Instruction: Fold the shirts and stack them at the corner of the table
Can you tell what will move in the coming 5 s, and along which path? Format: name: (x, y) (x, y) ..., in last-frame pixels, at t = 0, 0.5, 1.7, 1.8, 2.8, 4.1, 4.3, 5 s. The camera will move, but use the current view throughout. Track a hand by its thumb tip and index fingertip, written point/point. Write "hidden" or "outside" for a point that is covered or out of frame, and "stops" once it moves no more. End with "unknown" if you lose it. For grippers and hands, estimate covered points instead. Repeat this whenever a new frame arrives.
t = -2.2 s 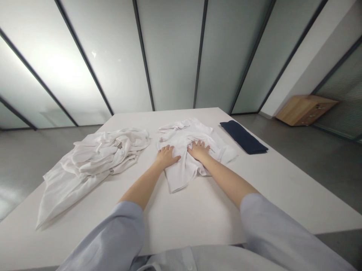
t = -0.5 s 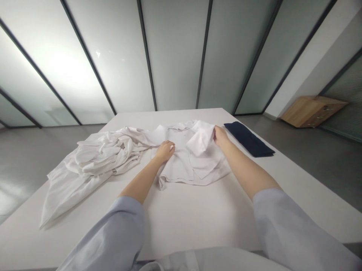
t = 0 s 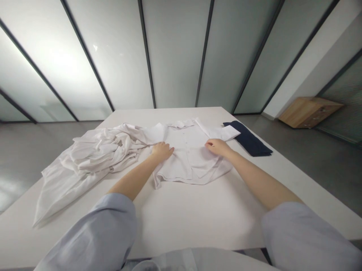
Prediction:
white button-up shirt: (188, 148) (185, 143) (184, 145) (184, 144) (184, 145) (187, 152) (187, 154) (188, 165)
left hand: (173, 148)/(169, 150) (172, 144)/(168, 140) (171, 156)/(170, 149) (171, 156)/(170, 149) (178, 162)/(177, 153) (172, 150)/(168, 143) (172, 153)/(168, 145) (179, 149)/(176, 144)
right hand: (208, 144)/(207, 146) (193, 142)/(193, 143) (227, 159)/(225, 159) (229, 166)/(229, 166) (187, 162)/(187, 165) (200, 149)/(201, 142) (200, 152)/(202, 145) (194, 146)/(194, 142)

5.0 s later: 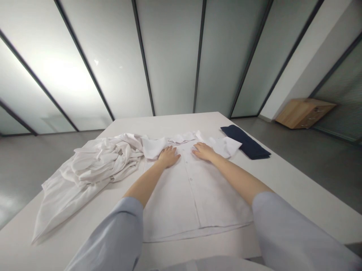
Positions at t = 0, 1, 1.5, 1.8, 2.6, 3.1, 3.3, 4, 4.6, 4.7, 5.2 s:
white button-up shirt: (188, 171) (185, 178) (185, 177) (186, 177) (187, 166) stops
left hand: (179, 155)/(175, 150) (175, 149)/(174, 145) (179, 149)/(175, 140) (183, 160)/(176, 153) (176, 163)/(171, 154) (175, 164)/(169, 156) stops
right hand: (193, 151)/(194, 147) (193, 145)/(191, 142) (187, 143)/(186, 138) (186, 158)/(189, 152) (186, 154)/(187, 148) (188, 160)/(189, 155) (193, 162)/(194, 157) (196, 164)/(195, 157) (196, 164)/(195, 157) (196, 164)/(195, 157) (221, 150)/(222, 144)

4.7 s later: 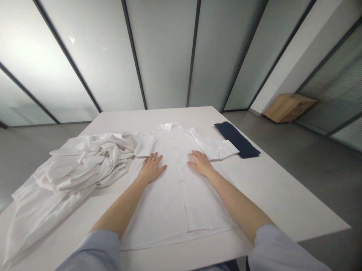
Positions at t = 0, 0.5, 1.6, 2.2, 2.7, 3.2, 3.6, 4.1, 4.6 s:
left hand: (165, 166)/(161, 156) (165, 166)/(162, 156) (166, 166)/(164, 158) (153, 159)/(151, 156) (155, 175)/(153, 174) unknown
right hand: (189, 162)/(188, 155) (213, 149)/(214, 143) (194, 154)/(192, 153) (208, 149)/(205, 151) (206, 150)/(203, 152) (205, 150)/(203, 153) (205, 151)/(203, 152) (201, 153)/(201, 151) (210, 145)/(209, 146)

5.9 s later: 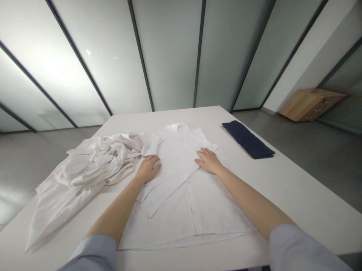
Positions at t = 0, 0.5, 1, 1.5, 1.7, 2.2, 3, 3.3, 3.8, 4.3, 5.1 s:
left hand: (160, 165)/(161, 160) (158, 163)/(159, 161) (158, 163)/(159, 161) (144, 153)/(139, 144) (144, 147)/(135, 138) (178, 159)/(179, 148) (158, 160)/(156, 150) (159, 160)/(155, 149) (158, 160)/(155, 150) (150, 157)/(149, 150) (150, 157)/(150, 151)
right hand: (196, 160)/(196, 152) (196, 160)/(196, 152) (197, 160)/(197, 153) (196, 160)/(196, 153) (196, 160)/(196, 153) (197, 159)/(196, 152) (212, 147)/(214, 152) (216, 148)/(223, 153) (234, 154)/(237, 157) (219, 169)/(222, 169) (227, 165)/(226, 161)

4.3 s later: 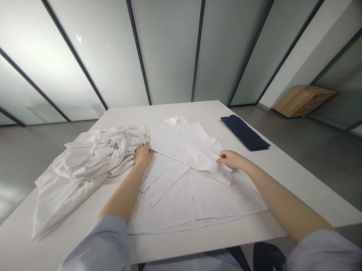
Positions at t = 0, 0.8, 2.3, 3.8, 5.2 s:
white button-up shirt: (186, 161) (186, 162) (183, 169) (188, 187) (187, 181)
left hand: (150, 150)/(148, 143) (150, 150)/(149, 144) (166, 141)/(162, 134) (168, 133)/(169, 130) (178, 156)/(169, 147)
right hand: (217, 161)/(220, 161) (225, 157)/(224, 154) (196, 143)/(198, 136) (192, 129)/(190, 129) (188, 135)/(191, 129)

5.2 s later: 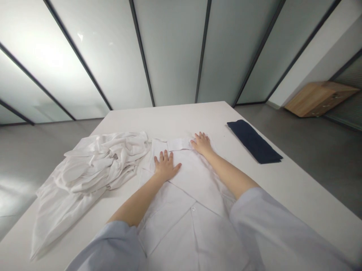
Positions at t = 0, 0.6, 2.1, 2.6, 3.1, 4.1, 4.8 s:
white button-up shirt: (189, 188) (189, 168) (185, 148) stops
left hand: (180, 165)/(171, 154) (178, 148)/(172, 140) (176, 164)/(170, 154) (179, 170)/(171, 154) (187, 182)/(181, 159) (188, 191)/(189, 167) (182, 178)/(187, 177)
right hand: (191, 141)/(195, 135) (194, 152)/(199, 144) (198, 158)/(199, 152) (197, 160)/(197, 153) (189, 176)/(189, 156) (192, 169)/(197, 171) (190, 178)/(194, 173)

